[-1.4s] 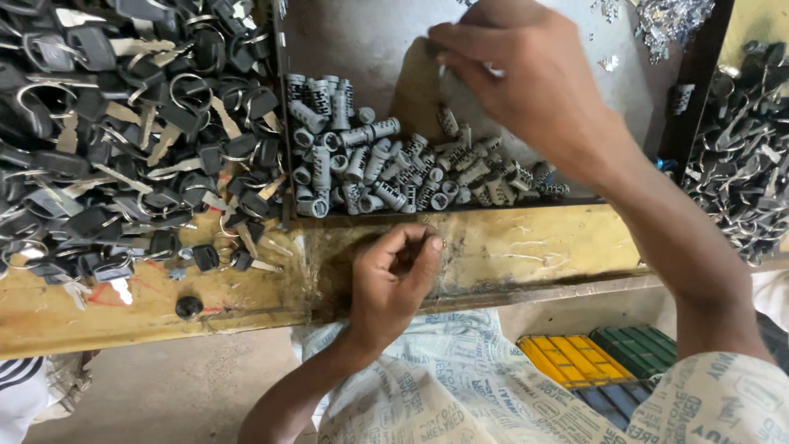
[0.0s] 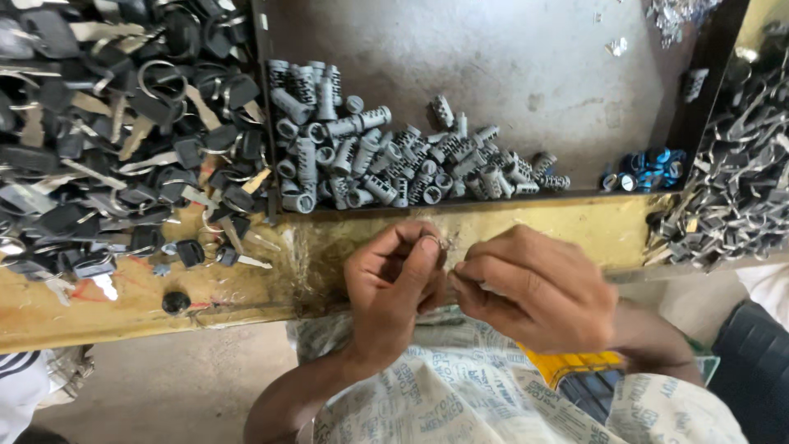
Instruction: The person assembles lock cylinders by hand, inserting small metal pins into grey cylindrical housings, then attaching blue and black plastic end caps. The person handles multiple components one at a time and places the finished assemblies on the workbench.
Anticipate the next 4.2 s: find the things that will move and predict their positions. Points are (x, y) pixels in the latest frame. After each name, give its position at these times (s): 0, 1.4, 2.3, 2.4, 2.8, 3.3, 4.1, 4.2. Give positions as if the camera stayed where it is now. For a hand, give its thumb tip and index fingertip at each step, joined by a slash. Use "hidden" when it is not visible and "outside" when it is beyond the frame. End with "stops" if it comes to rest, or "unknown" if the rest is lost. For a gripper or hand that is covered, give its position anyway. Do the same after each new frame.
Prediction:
grey lock cylinder: hidden hidden (467, 263) (468, 261) (455, 253) (450, 266) (456, 261) (451, 253)
left hand: (424, 244)/(437, 247) (409, 239)/(416, 238) (442, 249)/(448, 267) (444, 252)/(453, 264) (443, 248)/(430, 249) (438, 267)/(433, 269) (462, 261)/(460, 251) (453, 245)/(455, 242)
right hand: (459, 259)/(472, 250) (363, 112)/(355, 82) (484, 262)/(471, 236) (494, 265)/(468, 235) (505, 273)/(460, 234) (473, 264)/(453, 248) (469, 273)/(466, 244) (473, 271)/(463, 244)

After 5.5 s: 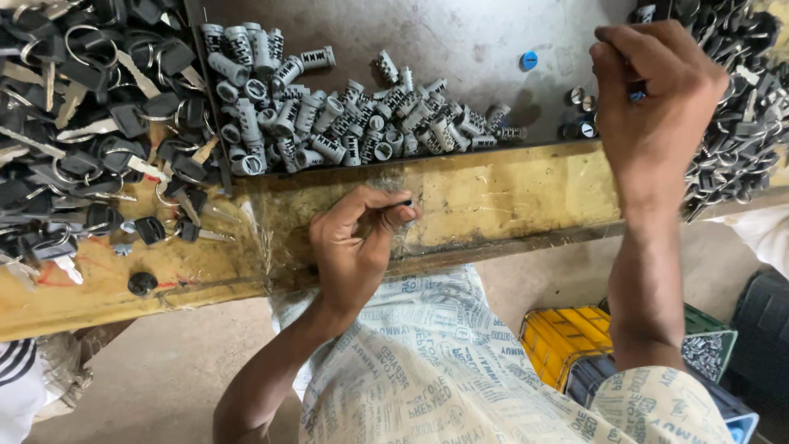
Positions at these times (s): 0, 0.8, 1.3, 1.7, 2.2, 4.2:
grey lock cylinder: (404, 207) (431, 222) hidden hidden hidden hidden
blue end cap: (529, 60) (441, 221) (426, 221) (415, 222) (407, 213) hidden
left hand: (405, 206)/(405, 200) (424, 225)/(427, 218) (461, 273)/(467, 260) (418, 225)/(427, 220) (414, 217)/(414, 202) (419, 216)/(419, 196)
right hand: (602, 55)/(598, 42) (450, 227)/(456, 213) (437, 276)/(455, 259) (626, 133)/(612, 131) (706, 139)/(697, 129) outside

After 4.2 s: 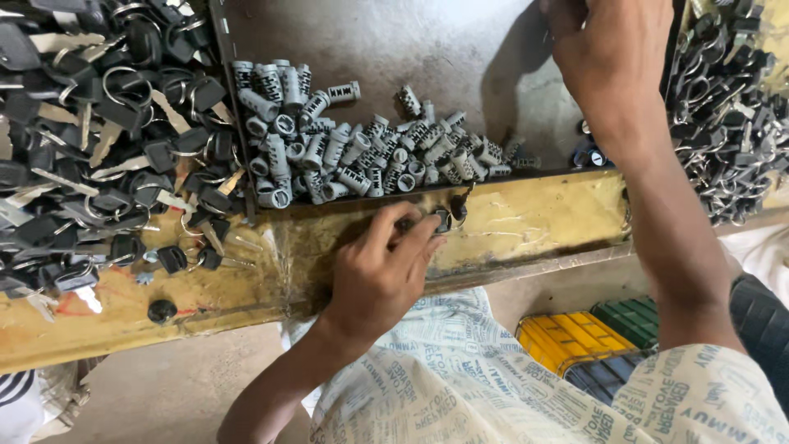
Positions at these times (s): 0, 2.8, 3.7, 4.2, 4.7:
left hand: (431, 240)/(432, 221) (409, 224)/(412, 225) (435, 234)/(425, 224) (407, 230)/(414, 225) (382, 220)/(388, 220)
right hand: (557, 10)/(565, 12) (509, 37)/(499, 49) (455, 222)/(459, 216) (431, 232)/(435, 215) unknown

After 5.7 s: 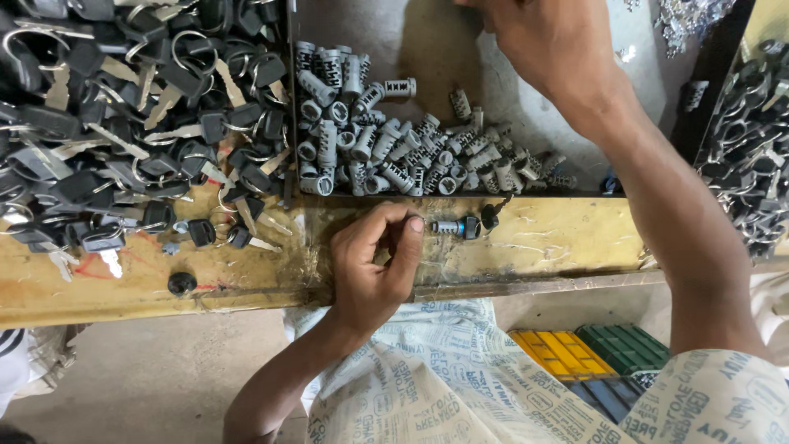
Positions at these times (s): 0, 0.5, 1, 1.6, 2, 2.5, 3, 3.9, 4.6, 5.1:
grey lock cylinder: hidden hidden hidden hidden hidden hidden (477, 258) (465, 257) (468, 256) (421, 238)
left hand: (416, 222)/(419, 221) (440, 233)/(453, 237) (450, 239)/(463, 236) (439, 222)/(444, 209) (412, 238)/(422, 241) (429, 238)/(437, 242) (458, 250)/(466, 269) (453, 255)/(453, 261) (471, 272)/(460, 252) (411, 231)/(414, 224)
right hand: outside/(471, 2) (466, 242)/(489, 231) (470, 240)/(493, 238) (468, 235)/(459, 214) (463, 143)/(457, 151) (508, 75)/(505, 57) (483, 257)/(484, 229) (500, 265)/(468, 234) (479, 267)/(471, 235) (634, 153)/(640, 145)

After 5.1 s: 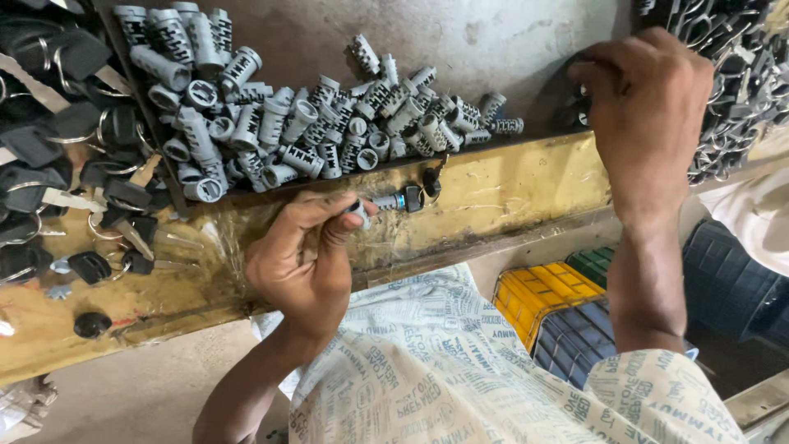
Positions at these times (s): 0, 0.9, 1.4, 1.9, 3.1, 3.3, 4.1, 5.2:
black-headed keys on a ring: (423, 191) (423, 191) (423, 191) (423, 191) (423, 191) (423, 191) (423, 191) (422, 269)
grey lock cylinder: (360, 213) (400, 219) (405, 242) (413, 241) (411, 280) (417, 270) hidden (368, 268)
blue end cap: hidden (470, 173) (492, 188) (465, 186) (425, 260) (426, 250) (408, 247) (377, 261)
left hand: (347, 208)/(347, 200) (390, 211)/(398, 209) (404, 238)/(404, 226) (411, 234)/(410, 227) (416, 267)/(415, 252) (413, 262)/(411, 252) (413, 250)/(427, 236) (379, 257)/(386, 239)
right hand: (587, 71)/(592, 61) (500, 163)/(477, 177) (481, 182)/(489, 185) (484, 194)/(491, 169) (432, 255)/(432, 243) (439, 241)/(433, 236) (418, 252)/(424, 244) (437, 264)/(449, 257)

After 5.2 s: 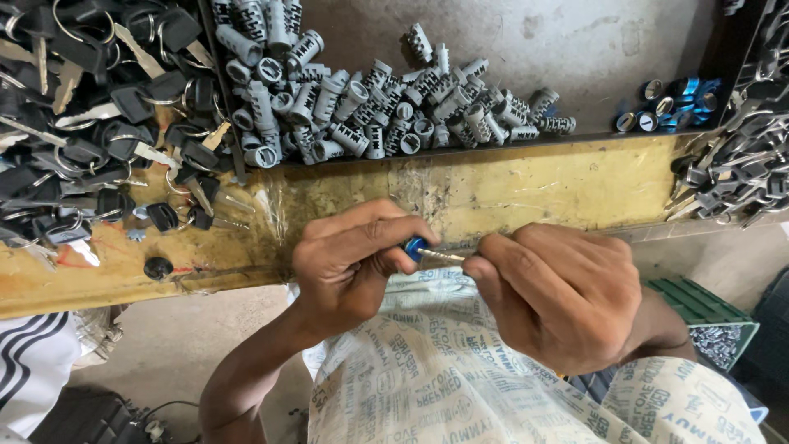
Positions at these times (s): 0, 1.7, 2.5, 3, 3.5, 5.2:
left hand: (418, 244)/(427, 228) (414, 202)/(419, 195) (415, 200)/(423, 195) (410, 197)/(417, 193) (438, 209)/(438, 178) (410, 202)/(417, 207)

